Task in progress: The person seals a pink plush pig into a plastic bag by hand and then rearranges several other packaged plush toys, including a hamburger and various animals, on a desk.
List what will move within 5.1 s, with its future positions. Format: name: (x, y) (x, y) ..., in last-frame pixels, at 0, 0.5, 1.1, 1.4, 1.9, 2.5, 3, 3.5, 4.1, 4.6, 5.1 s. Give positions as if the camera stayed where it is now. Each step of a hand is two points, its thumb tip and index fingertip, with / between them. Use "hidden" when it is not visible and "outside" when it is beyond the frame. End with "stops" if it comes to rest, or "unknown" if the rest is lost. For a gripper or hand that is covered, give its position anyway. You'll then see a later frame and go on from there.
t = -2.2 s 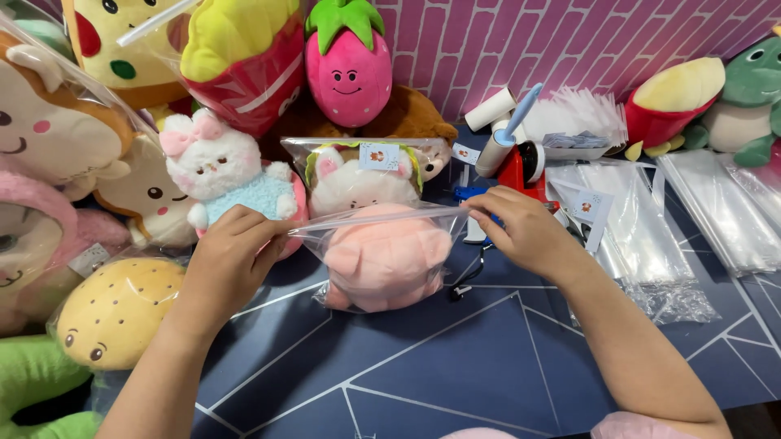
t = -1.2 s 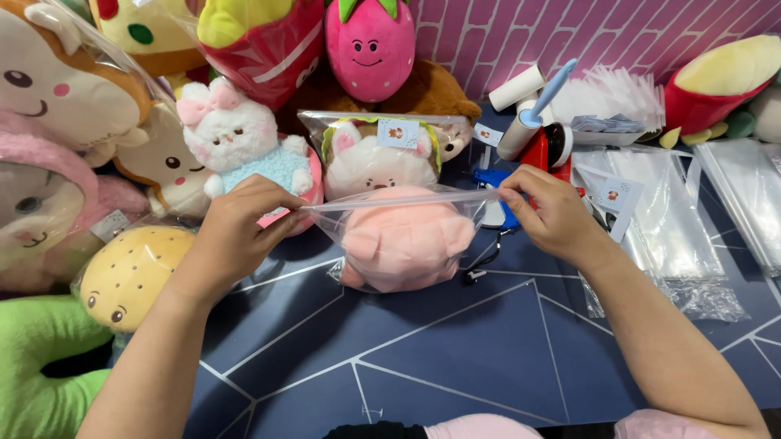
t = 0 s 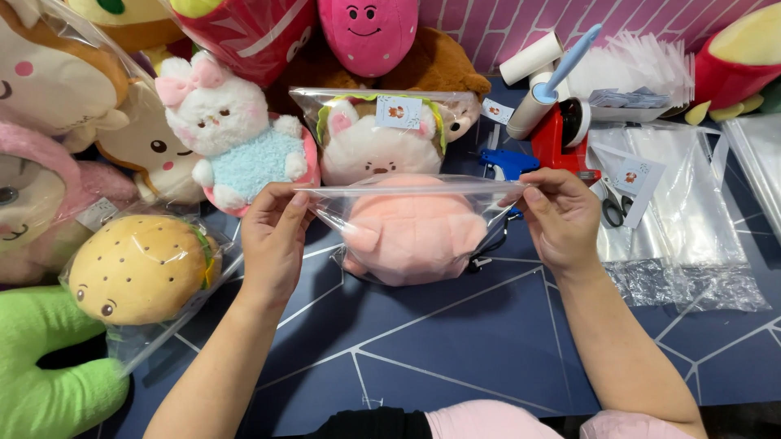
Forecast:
left hand: (303, 193)/(309, 189) (347, 188)/(351, 167) (339, 211)/(336, 197) (336, 218)/(337, 206) (341, 218)/(342, 215) (332, 207)/(330, 198) (312, 223)/(322, 199) (296, 209)/(313, 211) (302, 217)/(314, 217) (292, 212)/(304, 217) (294, 226)/(300, 210)
right hand: (527, 189)/(521, 179) (529, 175)/(534, 171) (516, 179)/(514, 184) (515, 186)/(509, 186) (512, 192)/(512, 188) (538, 164)/(527, 182) (520, 198)/(511, 191) (516, 200)/(505, 208) (516, 193)/(511, 205) (520, 198)/(509, 213) (521, 202)/(519, 202)

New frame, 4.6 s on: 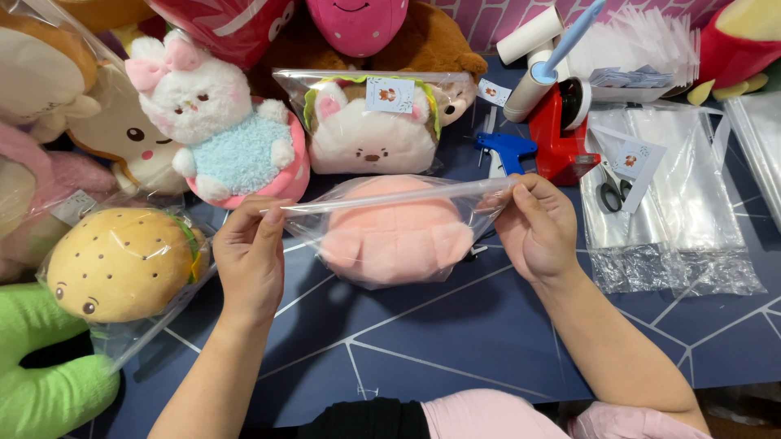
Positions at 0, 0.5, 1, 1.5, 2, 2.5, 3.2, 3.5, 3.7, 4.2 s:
pink plush pig in clear plastic bag: (394, 232) (395, 232) (397, 234) (396, 232) (402, 230) (403, 230) (362, 227) (359, 231) (360, 229) (406, 212)
left hand: (279, 204)/(291, 209) (280, 219)/(287, 201) (286, 218)/(292, 207) (279, 211)/(286, 204) (289, 212)/(293, 203) (287, 208)/(293, 202) (239, 197)/(247, 188) (237, 210)/(236, 183) (248, 203)/(250, 189) (293, 192)/(297, 191)
right hand: (517, 186)/(505, 202) (518, 190)/(516, 191) (515, 196)/(515, 191) (524, 186)/(516, 189) (524, 170)/(520, 180) (522, 166)/(517, 169) (544, 165)/(540, 159) (479, 186)/(477, 166) (470, 185)/(468, 174) (525, 160)/(523, 164)

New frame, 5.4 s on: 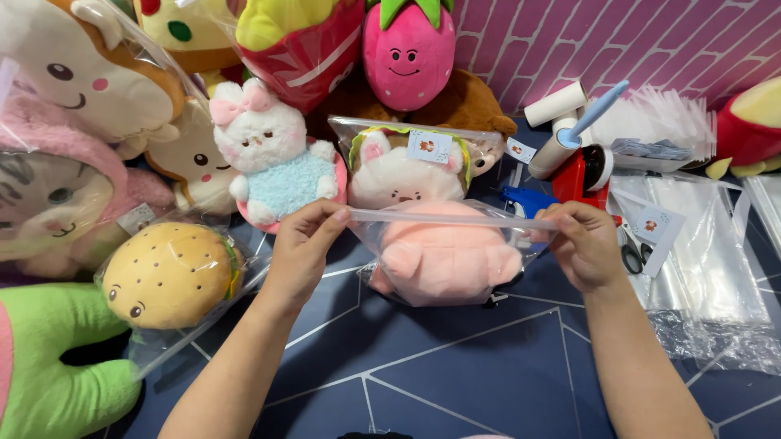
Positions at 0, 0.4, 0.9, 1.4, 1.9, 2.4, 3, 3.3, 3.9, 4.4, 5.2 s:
pink plush pig in clear plastic bag: (443, 254) (441, 253) (426, 246) (406, 234) (408, 251) (414, 259) (417, 243) (389, 242) (350, 258) (337, 271) (307, 280)
left hand: (347, 210)/(359, 215) (383, 306)/(383, 223) (361, 264)/(374, 210) (345, 250)/(354, 203) (330, 263)/(330, 213) (394, 316)/(349, 227) (395, 289)/(362, 234) (380, 286)/(338, 231) (271, 320)/(231, 278) (121, 354)/(115, 352) (130, 343)/(108, 331)
right hand: (558, 214)/(543, 227) (502, 304)/(499, 231) (459, 301)/(478, 224) (445, 271)/(460, 209) (508, 266)/(494, 214) (500, 71)/(504, 51) (519, 144)/(521, 128) (487, 277)/(492, 242) (401, 302)/(410, 244) (363, 336)/(391, 246) (351, 334)/(362, 249)

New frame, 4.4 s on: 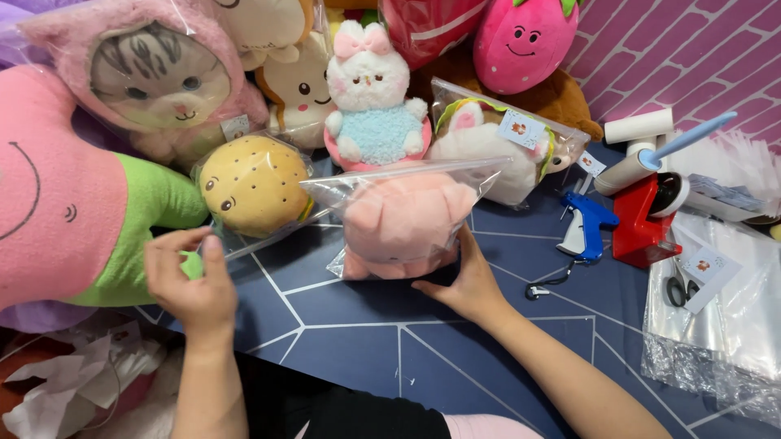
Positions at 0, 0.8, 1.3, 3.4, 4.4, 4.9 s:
pink plush pig in clear plastic bag: (403, 223) (375, 223) (375, 226) (274, 165) (254, 154) (252, 154)
plush hamburger in clear plastic bag: (254, 185) (254, 185) (263, 204) (77, 267) (104, 241) (109, 236)
left hand: (215, 235)/(207, 233) (207, 235)/(184, 222) (200, 218)/(197, 211) (114, 324)/outside (19, 323)/(43, 333) (21, 319)/(32, 323)
right hand: (412, 289)/(458, 214) (402, 284)/(432, 209) (408, 284)/(434, 205) (311, 232)/(328, 190) (317, 197)/(315, 179) (310, 206)/(310, 197)

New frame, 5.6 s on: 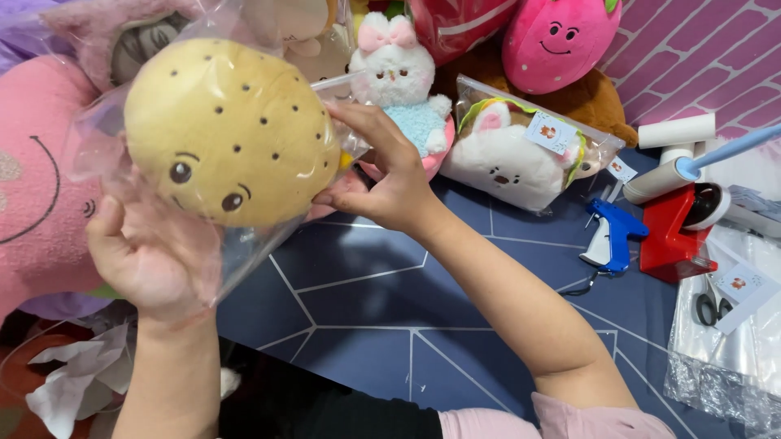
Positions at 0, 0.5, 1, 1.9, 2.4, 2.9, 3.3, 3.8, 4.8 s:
pink plush pig in clear plastic bag: (327, 183) (327, 183) (327, 183) (327, 183) (327, 183) (286, 155) (299, 147) (303, 143) (299, 133)
plush hamburger in clear plastic bag: (232, 132) (297, 55) (319, 30) (320, 41) (324, 40) (436, 44) (621, 62) (721, 88) (623, 121)
left hand: (114, 201)/(124, 123) (215, 159)/(190, 108) (300, 131)/(263, 61) (211, 138)/(162, 99) (217, 139)/(196, 127) (275, 172)/(211, 112) (286, 148)/(222, 100) (349, 194)/(272, 144) (349, 192)/(278, 132)
right hand: (315, 195)/(329, 107) (354, 104)/(384, 84) (366, 66)/(387, 16) (378, 46)/outside (405, 20)/(410, 31) outside (751, 5)/(747, 11) outside (688, 111)/(684, 114)

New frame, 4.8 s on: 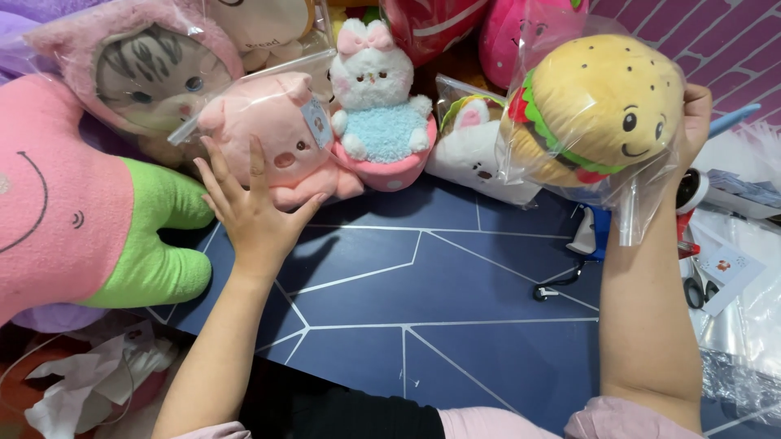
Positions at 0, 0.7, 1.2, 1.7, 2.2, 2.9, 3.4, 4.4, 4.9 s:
plush hamburger in clear plastic bag: (596, 112) (558, 149) (587, 211) (622, 271) (628, 258) (619, 160) (676, 78) (641, 60) (571, 49)
pink plush strawberry: (527, 34) (527, 34) (527, 34) (527, 34) (527, 34) (527, 34) (527, 34) (551, 21) (527, 14)
left hand: (329, 196)/(253, 140) (472, 160)/(475, 119) (547, 208)/(533, 166) (588, 281)/(570, 229) (594, 269)/(573, 211) (562, 166)/(553, 116) (484, 42)/(493, 33) (550, 17)/outside unknown
right hand: (657, 99)/(653, 102) (632, 123)/(628, 124) (678, 232)/(656, 214) (719, 268)/(641, 248) (712, 262)/(637, 242) (698, 160)/(632, 156) (771, 77)/(697, 69) (728, 44)/(668, 39) (647, 27)/(620, 41)

